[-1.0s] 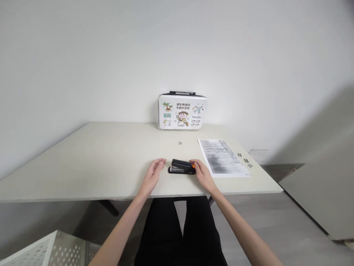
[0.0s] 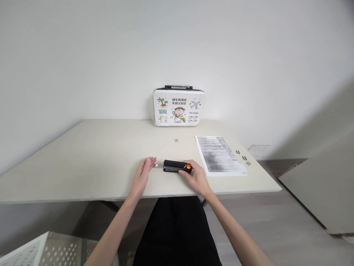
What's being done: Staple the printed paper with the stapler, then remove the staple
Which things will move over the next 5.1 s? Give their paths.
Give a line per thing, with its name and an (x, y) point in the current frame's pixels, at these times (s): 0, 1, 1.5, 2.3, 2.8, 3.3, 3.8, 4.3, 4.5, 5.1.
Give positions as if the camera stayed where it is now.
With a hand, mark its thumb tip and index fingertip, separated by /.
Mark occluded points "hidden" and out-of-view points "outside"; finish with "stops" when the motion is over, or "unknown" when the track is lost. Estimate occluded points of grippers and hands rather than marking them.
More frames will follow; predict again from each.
black stapler with orange button: (178, 166) (164, 177) (162, 169) (158, 143) (158, 139) stops
small silver staple strip: hidden hidden hidden hidden (138, 175) (167, 170) (202, 168) (234, 165) (247, 165) (247, 165)
left hand: (149, 159)/(154, 160) (136, 164)/(140, 163) (143, 171)/(147, 177) (132, 170)/(132, 169) (130, 166)/(138, 161) (163, 161)/(171, 161) (131, 163)/(133, 163) (133, 165)/(134, 165) stops
right hand: (181, 171)/(182, 165) (180, 182)/(168, 177) (170, 175)/(169, 168) (161, 145)/(163, 141) (154, 160)/(153, 152) (167, 175)/(167, 171) (243, 165)/(243, 163) (249, 166)/(251, 164) (252, 166)/(254, 163) (222, 163)/(221, 153)

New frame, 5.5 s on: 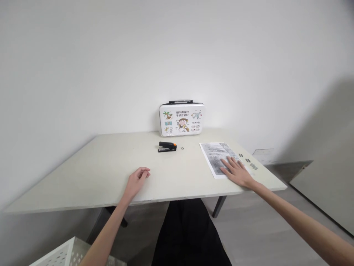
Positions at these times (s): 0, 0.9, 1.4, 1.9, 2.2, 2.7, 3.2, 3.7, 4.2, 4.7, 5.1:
black stapler with orange button: (167, 147) (167, 147) (167, 147) (167, 147) (167, 147) (167, 147) (167, 147) (167, 149) (191, 157) (209, 167) (211, 165)
printed paper: (222, 159) (217, 161) (214, 163) (205, 171) (193, 174) (168, 176) stops
left hand: (148, 171)/(149, 172) (148, 171)/(150, 172) (148, 171)/(150, 172) (148, 172)/(151, 173) (149, 172)/(151, 174) (152, 174)/(152, 170) (154, 176)/(154, 170) (154, 177)/(154, 171) (153, 176)/(154, 170) (153, 172)/(155, 165) (189, 165)/(190, 164)

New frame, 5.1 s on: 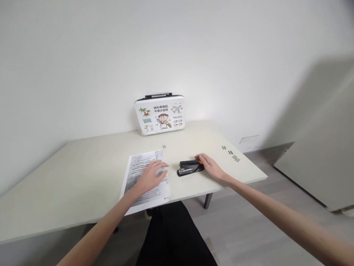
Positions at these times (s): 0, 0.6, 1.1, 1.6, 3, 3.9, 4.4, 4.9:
small silver staple strip: (164, 146) (164, 146) (164, 146) (164, 146) (172, 168) hidden hidden hidden
left hand: (166, 171)/(168, 168) (186, 172)/(181, 170) (171, 177)/(169, 176) (159, 162)/(160, 162) (168, 170)/(174, 164) (172, 173)/(174, 173) (185, 176)/(182, 171) (166, 177)/(167, 172)
right hand: (200, 156)/(196, 160) (201, 156)/(196, 160) (199, 157)/(200, 167) (199, 157)/(201, 167) (199, 156)/(196, 163) (198, 159)/(195, 163) (194, 171)/(193, 167) (194, 171)/(194, 168)

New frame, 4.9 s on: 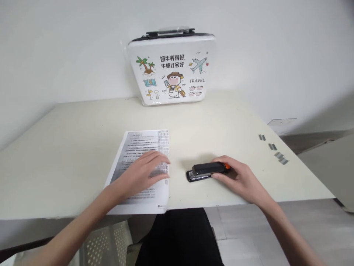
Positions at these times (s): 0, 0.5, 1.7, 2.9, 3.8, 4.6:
black stapler with orange button: (208, 171) (207, 170) (206, 174) (195, 175) (196, 176) (210, 168)
printed paper: (140, 170) (138, 174) (163, 168) (165, 168) stops
left hand: (169, 176)/(171, 168) (153, 203)/(169, 187) (186, 198)/(189, 175) (200, 188)/(195, 156) (200, 187)/(194, 157) (196, 184)/(194, 157)
right hand: (213, 173)/(212, 166) (212, 173)/(211, 166) (207, 153)/(202, 155) (184, 159)/(181, 155) (187, 160)/(184, 152) (187, 164)/(177, 147)

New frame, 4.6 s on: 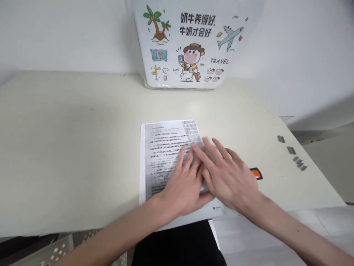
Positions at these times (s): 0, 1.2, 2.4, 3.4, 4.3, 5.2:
black stapler with orange button: (241, 177) (248, 173) (212, 124) (214, 122) (181, 107) (166, 103)
printed paper: (177, 170) (160, 174) (157, 174) (157, 174) (157, 174) (181, 182)
left hand: (219, 192)/(214, 159) (141, 175)/(139, 145) (133, 175)/(127, 147) (131, 173)/(125, 146) (132, 176)/(128, 151) (159, 179)/(158, 157)
right hand: (207, 167)/(195, 146) (243, 170)/(237, 156) (215, 131)/(215, 123) (214, 132)/(215, 123) (185, 116)/(186, 105) (207, 142)/(208, 125)

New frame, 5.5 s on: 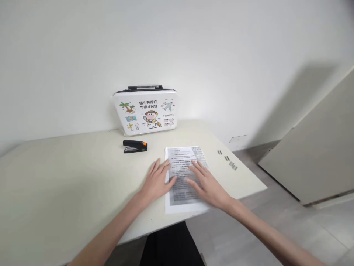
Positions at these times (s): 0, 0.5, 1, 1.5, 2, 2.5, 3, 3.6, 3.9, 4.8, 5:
black stapler with orange button: (135, 146) (139, 145) (147, 161) (145, 167) (143, 166) stops
printed paper: (186, 177) (198, 166) (201, 168) stops
left hand: (175, 178)/(172, 166) (144, 144)/(139, 139) (149, 162)/(147, 159) (129, 167)/(132, 153) (106, 155)/(114, 155) (104, 154)/(112, 155) (113, 154)/(121, 157) (127, 163)/(135, 164) (131, 164)/(135, 167) (134, 162)/(127, 177) (135, 163)/(128, 176)
right hand: (188, 181)/(187, 166) (197, 170)/(195, 160) (162, 151)/(159, 150) (157, 155)/(155, 158) (157, 156)/(154, 159) (156, 155)/(155, 158) (151, 171)/(149, 168) (150, 169)/(146, 174) (151, 167)/(147, 172) (153, 171)/(147, 168) (153, 172)/(147, 168)

